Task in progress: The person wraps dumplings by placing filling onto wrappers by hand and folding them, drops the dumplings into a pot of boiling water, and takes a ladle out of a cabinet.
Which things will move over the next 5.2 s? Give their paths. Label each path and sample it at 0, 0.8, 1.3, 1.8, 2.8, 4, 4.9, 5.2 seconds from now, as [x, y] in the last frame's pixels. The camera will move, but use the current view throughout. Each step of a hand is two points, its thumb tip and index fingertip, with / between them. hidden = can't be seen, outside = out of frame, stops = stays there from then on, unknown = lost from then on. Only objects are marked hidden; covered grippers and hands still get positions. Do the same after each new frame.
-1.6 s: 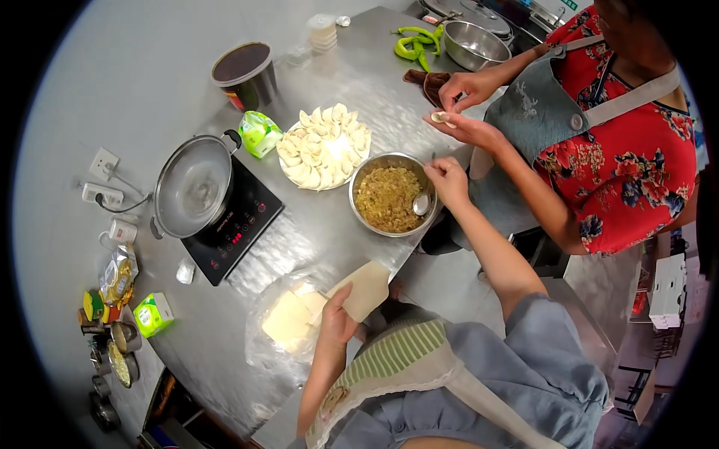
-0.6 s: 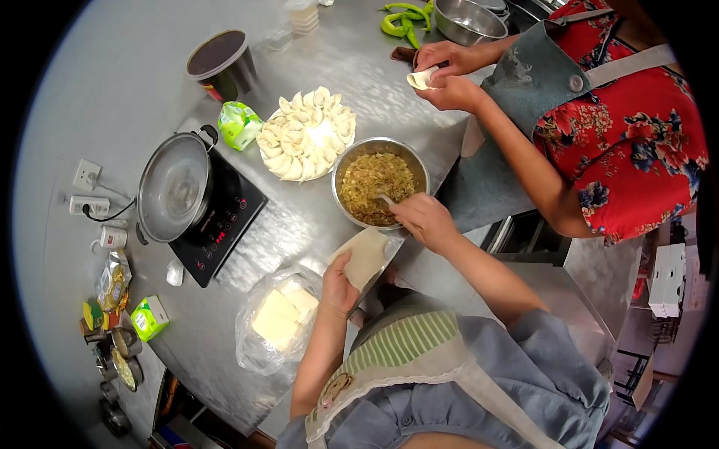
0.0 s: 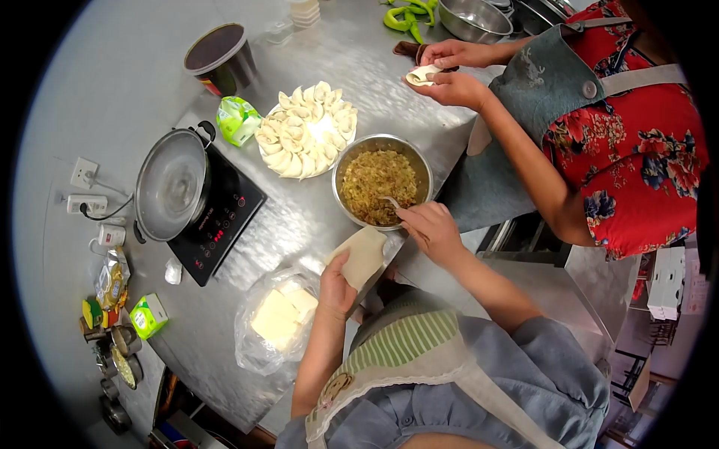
metal spoon: [392, 202] [413, 210] [414, 192] [399, 202] [386, 204] [372, 225] [377, 201] [395, 191]
dumpling wrapper: [359, 255] [358, 249] [358, 228] [361, 219] [347, 247] [340, 222] [346, 211] [343, 213]
right hand: [405, 226]/[402, 213] [428, 207]/[419, 208] [441, 180]/[424, 183] [432, 189]/[422, 191] [404, 206]/[401, 200] [400, 262]/[387, 247] [399, 234]/[384, 216] [410, 189]/[411, 181]

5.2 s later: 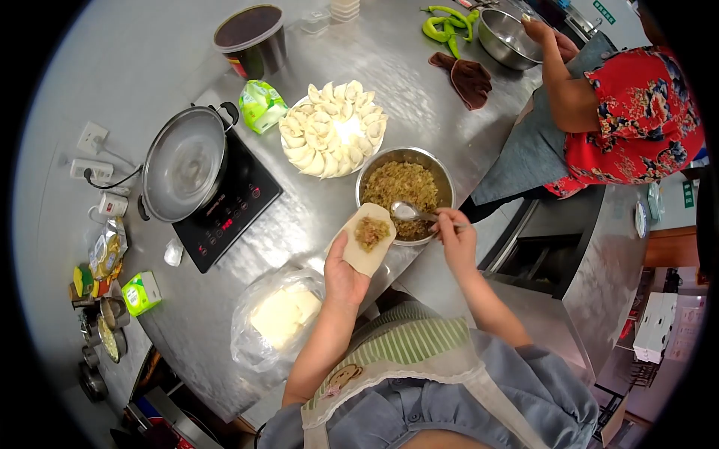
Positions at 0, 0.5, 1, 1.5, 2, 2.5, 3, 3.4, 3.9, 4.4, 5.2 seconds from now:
dumpling wrapper: [367, 238] [343, 290] [326, 356] [346, 369] [370, 364] [416, 352] [422, 348] [402, 343] [388, 335] [368, 344] [366, 333]
left hand: [343, 231]/[362, 215] [317, 284]/[337, 258] [297, 354]/[319, 332] [328, 354]/[350, 338] [351, 352]/[371, 330] [396, 340]/[415, 316] [398, 343]/[415, 320] [394, 338]/[397, 312] [375, 314]/[381, 291] [374, 345]/[361, 307] [346, 343]/[348, 317]
right hand: [436, 222]/[438, 212] [353, 306]/[371, 278] [359, 334]/[359, 330] [357, 378]/[354, 372] [377, 377]/[376, 357] [421, 370]/[426, 342] [433, 355]/[440, 332] [422, 349]/[419, 323] [420, 342]/[414, 326] [407, 354]/[397, 346] [388, 325]/[379, 320]

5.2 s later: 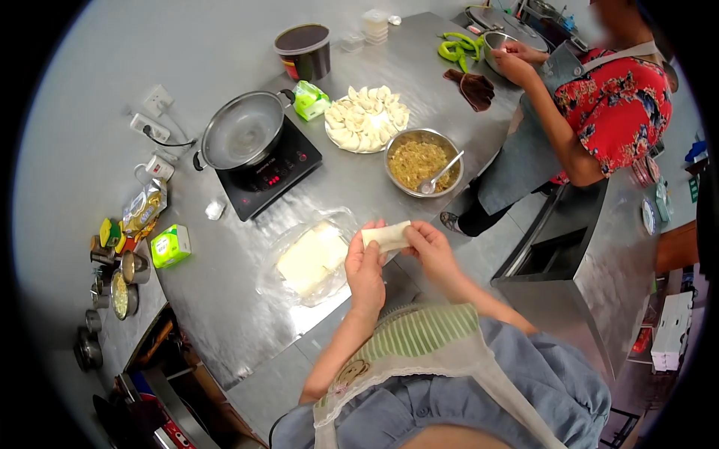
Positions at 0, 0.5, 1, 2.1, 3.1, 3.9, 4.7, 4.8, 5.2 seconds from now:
dumpling wrapper: [386, 237] [375, 248] [391, 254] [391, 248] [363, 244] [339, 262] [338, 273] [336, 276] [310, 280]
left hand: [370, 239]/[373, 224] [353, 248]/[363, 235] [369, 247]/[378, 239] [367, 249]/[367, 230] [342, 249]/[345, 239] [336, 265]/[332, 260] [342, 280]/[330, 263] [340, 283]/[330, 266] [316, 287]/[308, 271]
right hand: [406, 229]/[398, 231] [396, 230]/[389, 234] [413, 239]/[412, 241] [411, 230]/[412, 238] [379, 228]/[360, 227] [354, 262]/[348, 251] [346, 271]/[346, 268] [343, 274]/[345, 270] [318, 278]/[325, 278]

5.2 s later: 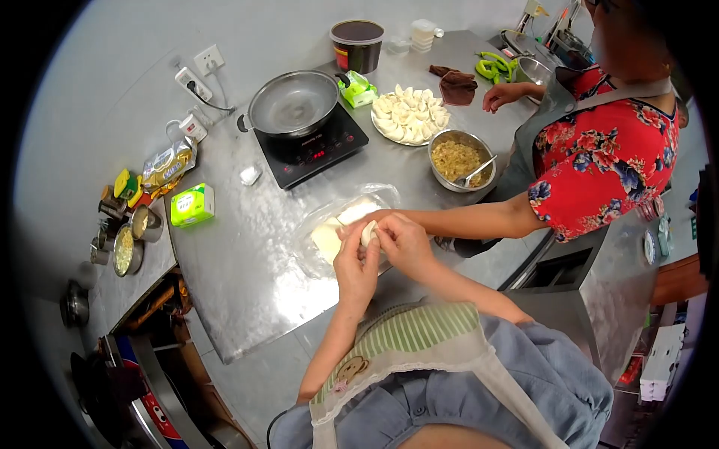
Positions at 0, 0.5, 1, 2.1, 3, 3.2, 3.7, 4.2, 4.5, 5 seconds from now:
dumpling wrapper: [370, 233] [342, 232] [345, 225] [296, 235] [312, 218] [320, 215] [329, 212] [333, 204] [342, 202] [358, 195]
left hand: [376, 239]/[367, 225] [340, 235]/[331, 218] [338, 215]/[348, 209] [284, 224]/[291, 219] [302, 207]/[308, 202] [312, 203]/[318, 198] [321, 199]/[327, 195] [329, 189]/[333, 187] [335, 188]/[337, 185] [356, 186]/[343, 179]
right hand: [378, 231]/[384, 233] [354, 237]/[352, 225] [374, 199]/[366, 193] [342, 164]/[340, 158] [374, 173]/[375, 175] [379, 177]/[380, 181] [377, 184]/[377, 187] [382, 175]/[381, 177] [379, 173]/[378, 175] [364, 181]/[353, 170]

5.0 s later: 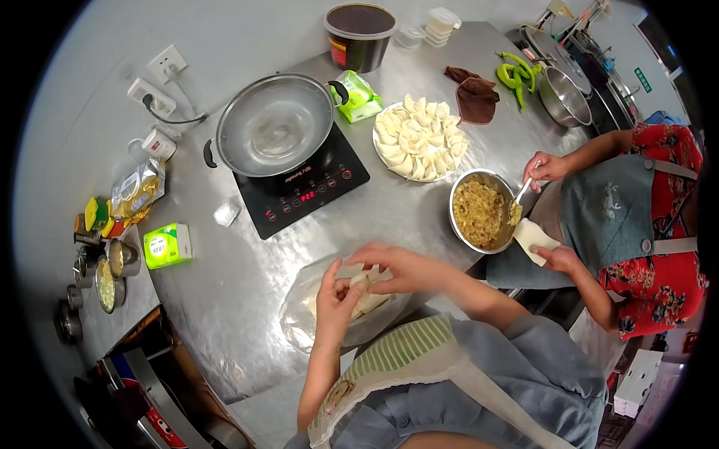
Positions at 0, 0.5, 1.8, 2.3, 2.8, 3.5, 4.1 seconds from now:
dumpling wrapper: [361, 281] [379, 194] [385, 212] stops
left hand: [359, 282]/[342, 260] [332, 287]/[331, 274] [373, 343]/[368, 327] [365, 329]/[368, 320] [333, 317]/[342, 317] [332, 317]/[336, 309] [324, 318]/[325, 304]
right hand: [371, 285]/[357, 267] [382, 199]/[384, 188] [374, 307]/[371, 301] [378, 301]/[379, 295] [340, 323]/[343, 319] [341, 304]/[341, 303] [404, 285]/[406, 280]

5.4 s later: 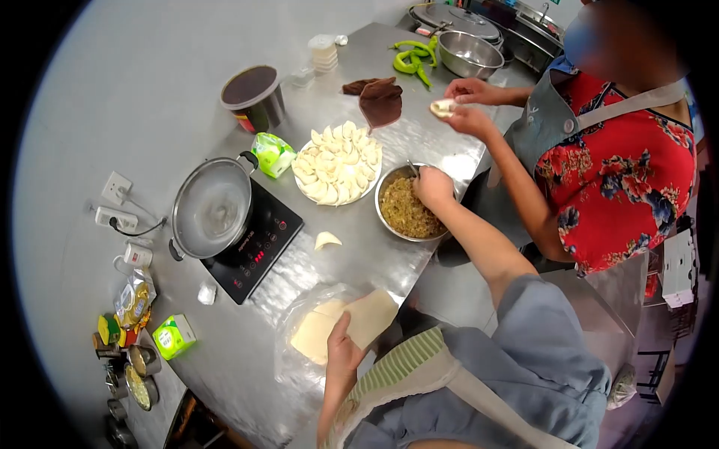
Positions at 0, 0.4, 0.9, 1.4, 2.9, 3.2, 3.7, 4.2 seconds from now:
metal spoon: [415, 171] [445, 197] [442, 214] [441, 215] [439, 214] [425, 232] [426, 222] [406, 237]
dumpling wrapper: [370, 315] [396, 270] [409, 253] [409, 255] [410, 219] [413, 212] [374, 218] [372, 241]
left hand: [344, 312]/[365, 298] [383, 260]/[396, 257] [397, 243]/[409, 239] [394, 241]/[407, 237] [395, 207]/[405, 202] [397, 203]/[409, 194] [358, 216]/[370, 207] [353, 238]/[365, 229]
right hand: [419, 182]/[425, 180] [453, 193]/[451, 188] [449, 222]/[444, 212] [450, 223]/[445, 213] [454, 211]/[449, 204] [436, 246]/[432, 227] [443, 226]/[440, 214] [425, 230]/[421, 222]

